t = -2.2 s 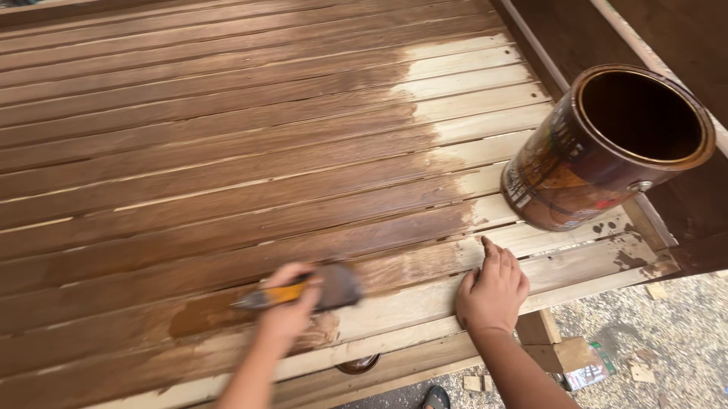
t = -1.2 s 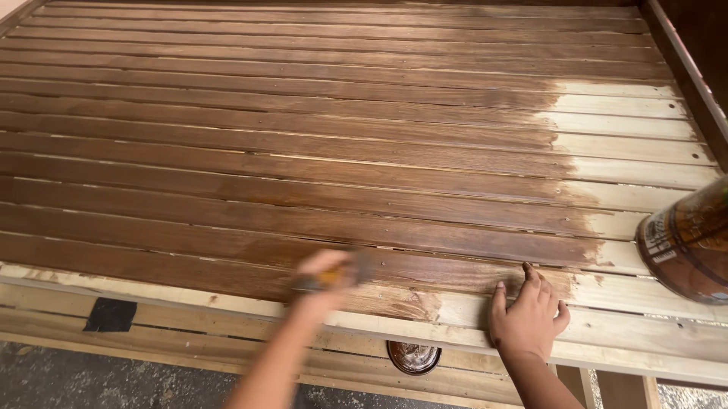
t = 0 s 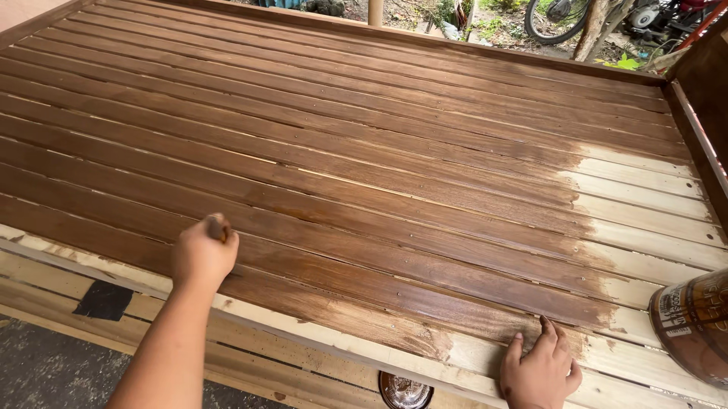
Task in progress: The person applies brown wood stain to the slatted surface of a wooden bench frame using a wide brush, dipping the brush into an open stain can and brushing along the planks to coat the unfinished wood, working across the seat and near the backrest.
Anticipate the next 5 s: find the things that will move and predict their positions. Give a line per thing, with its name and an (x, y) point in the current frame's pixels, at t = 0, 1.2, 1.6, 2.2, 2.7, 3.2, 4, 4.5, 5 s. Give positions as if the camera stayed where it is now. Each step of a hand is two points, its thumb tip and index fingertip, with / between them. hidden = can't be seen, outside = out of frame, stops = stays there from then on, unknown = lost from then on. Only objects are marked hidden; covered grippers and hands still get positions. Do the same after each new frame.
wide paint brush with orange handle: (217, 233) (253, 243) (330, 281) (400, 297) (229, 245) (306, 278) (323, 261) (414, 296) (252, 258)
left hand: (239, 235)/(229, 224) (262, 224)/(255, 227) (340, 264)/(333, 263) (411, 287)/(406, 282) (241, 239)/(231, 232) (311, 265)/(305, 263) (331, 258)/(321, 263) (432, 297)/(420, 282) (275, 253)/(270, 239)
right hand: (519, 333)/(549, 316) (522, 316)/(546, 296) (526, 321)/(548, 298) (522, 335)/(551, 316) (525, 336)/(551, 317) (525, 338)/(549, 320) (522, 338)/(552, 319) stops

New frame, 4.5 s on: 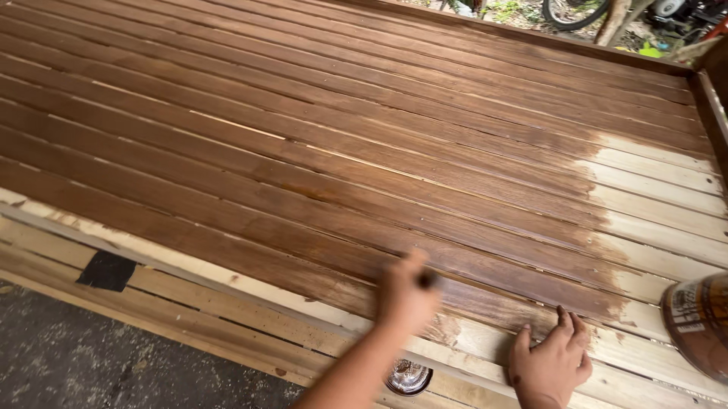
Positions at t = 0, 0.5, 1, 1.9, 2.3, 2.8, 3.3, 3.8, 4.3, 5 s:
wide paint brush with orange handle: (421, 279) (255, 233) (402, 268) (427, 283) (577, 343) (383, 269) (582, 362) (461, 244) outside outside
open can of brown wood stain: (701, 324) (701, 324) (701, 324) (701, 324) (701, 324) (701, 324) (701, 324) (701, 324) outside outside
left hand: (439, 281)/(427, 266) (279, 230)/(274, 215) (424, 268)/(419, 251) (446, 292)/(445, 274) (586, 359)/(595, 342) (393, 271)/(397, 253) (577, 368)/(588, 351) (484, 245)/(475, 233) outside outside
right hand: (525, 327)/(565, 310) (529, 329)/(562, 310) (529, 332)/(557, 310) (617, 370)/(646, 347) (616, 368)/(640, 346) (606, 363)/(630, 340) (606, 363)/(629, 342) (715, 374)/outside outside outside

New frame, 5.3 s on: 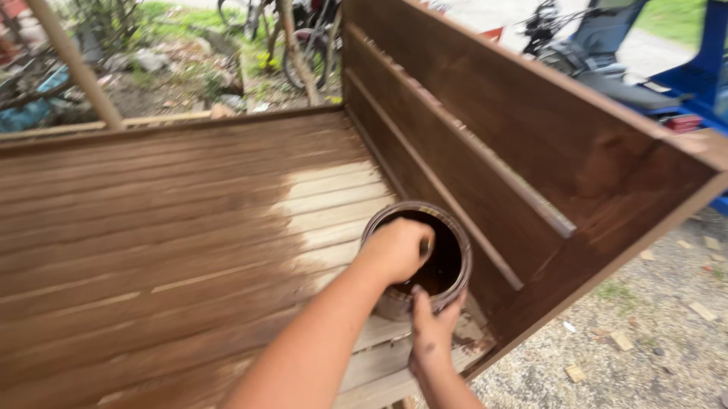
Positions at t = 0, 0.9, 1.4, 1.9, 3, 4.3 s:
wide paint brush with orange handle: (423, 249) (180, 367) (354, 329) outside (197, 399) outside
left hand: (422, 252)/(427, 247) (205, 360)/(196, 343) (344, 337)/(343, 324) (158, 393)/(151, 371) (233, 388)/(229, 364) outside/(189, 402)
right hand: (416, 288)/(458, 280) (348, 350)/(375, 316) (364, 349)/(377, 322) (358, 352)/(361, 324) (357, 353)/(359, 326) (336, 383)/(367, 359)

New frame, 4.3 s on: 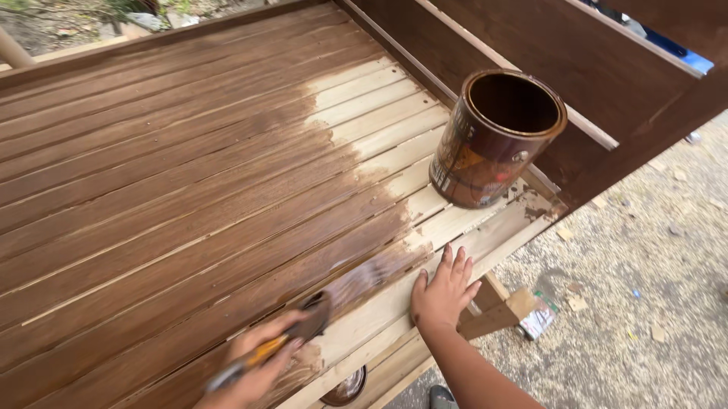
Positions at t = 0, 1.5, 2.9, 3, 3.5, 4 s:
wide paint brush with orange handle: (279, 342) (390, 276) (201, 345) (204, 338) (384, 234) (275, 298)
left hand: (300, 345)/(303, 317) (399, 282)/(408, 260) (225, 321)/(225, 301) (216, 313)/(213, 296) (393, 238)/(394, 218) (296, 290)/(294, 262)
right hand: (424, 272)/(449, 245) (425, 287)/(450, 262) (429, 283)/(453, 258) (428, 283)/(452, 258) (424, 289)/(448, 264) (425, 283)/(448, 260)

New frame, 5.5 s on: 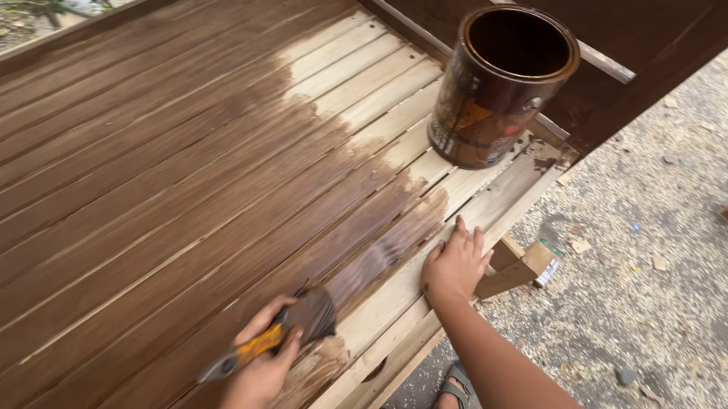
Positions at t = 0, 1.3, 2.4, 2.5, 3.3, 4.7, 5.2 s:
wide paint brush with orange handle: (276, 336) outside (496, 108) (498, 100) (362, 112) (333, 303) outside
open can of brown wood stain: (500, 87) (488, 84) (480, 116) (481, 114) (465, 74) stops
left hand: (301, 331)/(292, 302) outside (483, 119)/(480, 111) (492, 108)/(488, 98) (328, 116)/(342, 115) (350, 306)/(344, 294) outside
right hand: (441, 244)/(462, 218) (469, 74)/(511, 124) (522, 128)/(518, 98) (520, 125)/(518, 99) (482, 49)/(475, 58) (416, 225)/(424, 193) (416, 222)/(423, 191)

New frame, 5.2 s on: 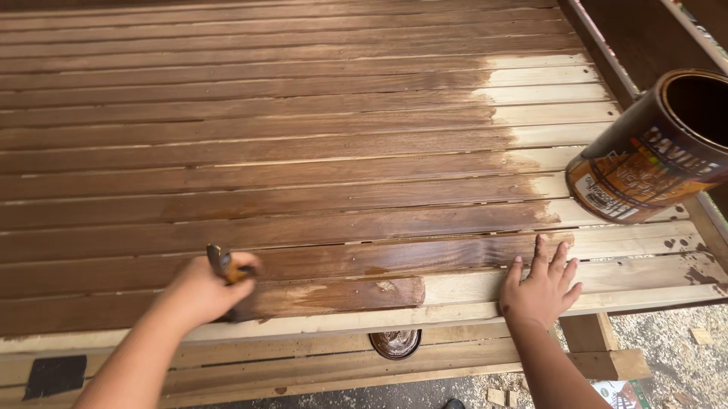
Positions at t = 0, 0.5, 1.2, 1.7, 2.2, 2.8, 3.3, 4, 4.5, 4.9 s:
wide paint brush with orange handle: (231, 278) (452, 290) (324, 279) (371, 273) (295, 280) (540, 272) (464, 276) (253, 311) (403, 282) (250, 294)
left hand: (257, 284)/(261, 269) (438, 302)/(448, 293) (348, 280)/(350, 270) (388, 279)/(396, 271) (319, 288)/(328, 276) (561, 281)/(568, 271) (479, 293)/(497, 283) (266, 317)/(275, 307) (416, 299)/(429, 285) (268, 305)/(281, 295)
right hand: (517, 257)/(541, 236) (507, 260)/(531, 234) (475, 267)/(494, 236) (489, 286)/(525, 265) (474, 298)/(526, 302) (536, 325)/(576, 320) (507, 324)/(556, 320) (421, 285)/(458, 281) (430, 301)/(466, 295) (430, 292)/(465, 293)

